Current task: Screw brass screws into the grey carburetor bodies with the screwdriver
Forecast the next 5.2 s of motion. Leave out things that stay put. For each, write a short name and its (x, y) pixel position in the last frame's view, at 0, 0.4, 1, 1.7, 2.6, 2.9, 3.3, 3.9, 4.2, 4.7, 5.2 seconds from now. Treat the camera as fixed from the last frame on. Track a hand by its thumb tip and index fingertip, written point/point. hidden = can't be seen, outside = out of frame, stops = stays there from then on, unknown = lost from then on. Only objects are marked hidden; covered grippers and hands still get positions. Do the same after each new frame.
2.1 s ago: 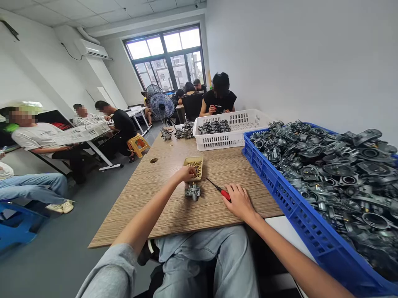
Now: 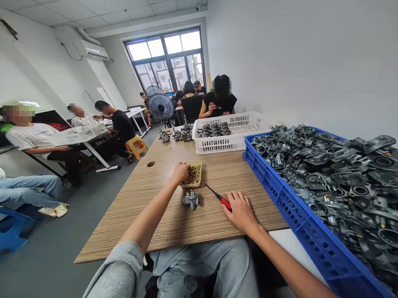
small brass screw: hidden hidden hidden hidden hidden hidden hidden hidden hidden (201, 209) (200, 228)
left hand: (187, 171)/(191, 169) (187, 171)/(190, 170) (187, 171)/(190, 172) (186, 169)/(190, 169) (186, 167)/(187, 166) (186, 169)/(189, 169) (187, 170)/(190, 169) (188, 171)/(189, 174) (189, 169)/(190, 171) (201, 208)/(202, 209) (199, 229)/(203, 231)
right hand: (224, 204)/(225, 196) (225, 203)/(225, 195) (225, 204)/(225, 195) (224, 204)/(225, 195) (225, 203)/(225, 195) (225, 204)/(225, 196) (225, 203)/(226, 196) (224, 204)/(226, 196) (224, 204)/(225, 195) (211, 213)/(210, 204) (203, 231)/(200, 233)

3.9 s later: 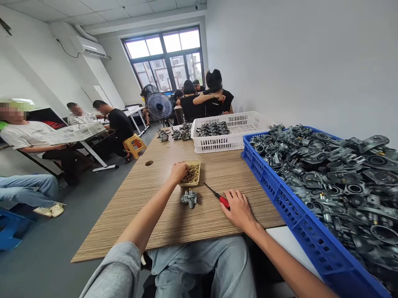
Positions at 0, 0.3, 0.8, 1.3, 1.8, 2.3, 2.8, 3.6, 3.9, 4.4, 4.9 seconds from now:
red-handled screwdriver: (218, 196) (218, 196) (218, 196) (218, 196) (218, 196) (218, 196) (218, 196) (218, 196) (218, 195) (218, 190) (202, 194)
grey carburetor body: (189, 198) (189, 198) (189, 198) (189, 198) (189, 198) (189, 199) (190, 197) (197, 200) stops
small brass screw: hidden hidden (199, 207) (198, 226) (196, 229) hidden hidden hidden hidden hidden hidden
left hand: (186, 170)/(187, 173) (187, 168)/(188, 170) (199, 206)/(200, 207) (197, 227)/(201, 228) (194, 229)/(197, 230) (187, 204)/(189, 204) (188, 202)/(190, 200) (202, 202)/(199, 190) (201, 201)/(200, 192) stops
right hand: (222, 202)/(223, 194) (222, 202)/(223, 194) (209, 211)/(208, 202) (201, 229)/(198, 230) (198, 232)/(196, 229) (226, 199)/(224, 196) (224, 201)/(225, 195) (225, 200)/(227, 199) (226, 200)/(227, 199) (229, 193)/(228, 190) (219, 191)/(217, 189)

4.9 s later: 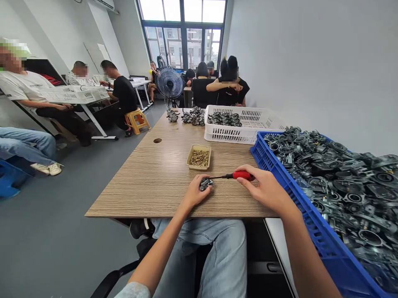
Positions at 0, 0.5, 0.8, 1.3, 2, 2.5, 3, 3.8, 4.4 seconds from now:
red-handled screwdriver: (231, 175) (228, 179) (227, 178) (226, 179) (225, 180) (222, 185) (220, 190) (221, 186) (221, 186)
right hand: (239, 177)/(236, 175) (235, 180)/(231, 178) (238, 180)/(231, 177) (236, 180)/(229, 177) (236, 182)/(227, 178) (230, 189)/(221, 186) (231, 193)/(219, 191) (232, 191)/(222, 188) (231, 190)/(223, 186)

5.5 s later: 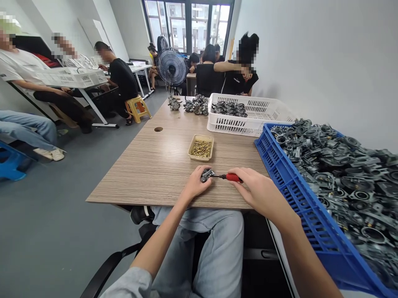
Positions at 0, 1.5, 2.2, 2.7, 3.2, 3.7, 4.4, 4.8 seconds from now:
right hand: (234, 180)/(229, 177) (229, 179)/(233, 176) (231, 180)/(231, 179) (233, 181)/(231, 178) (232, 177)/(238, 177) (232, 180)/(233, 178) stops

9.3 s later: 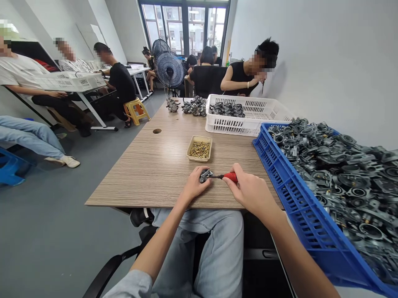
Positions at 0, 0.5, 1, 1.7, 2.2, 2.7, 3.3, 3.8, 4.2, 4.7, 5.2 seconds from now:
right hand: (227, 178)/(232, 177) (225, 178)/(233, 179) (226, 183)/(221, 177) (225, 175)/(236, 177) (228, 183)/(229, 178) (227, 178)/(232, 177) (224, 183)/(227, 175) (228, 180)/(229, 179) (226, 176)/(234, 177) (229, 181)/(230, 178) (228, 176)/(238, 177)

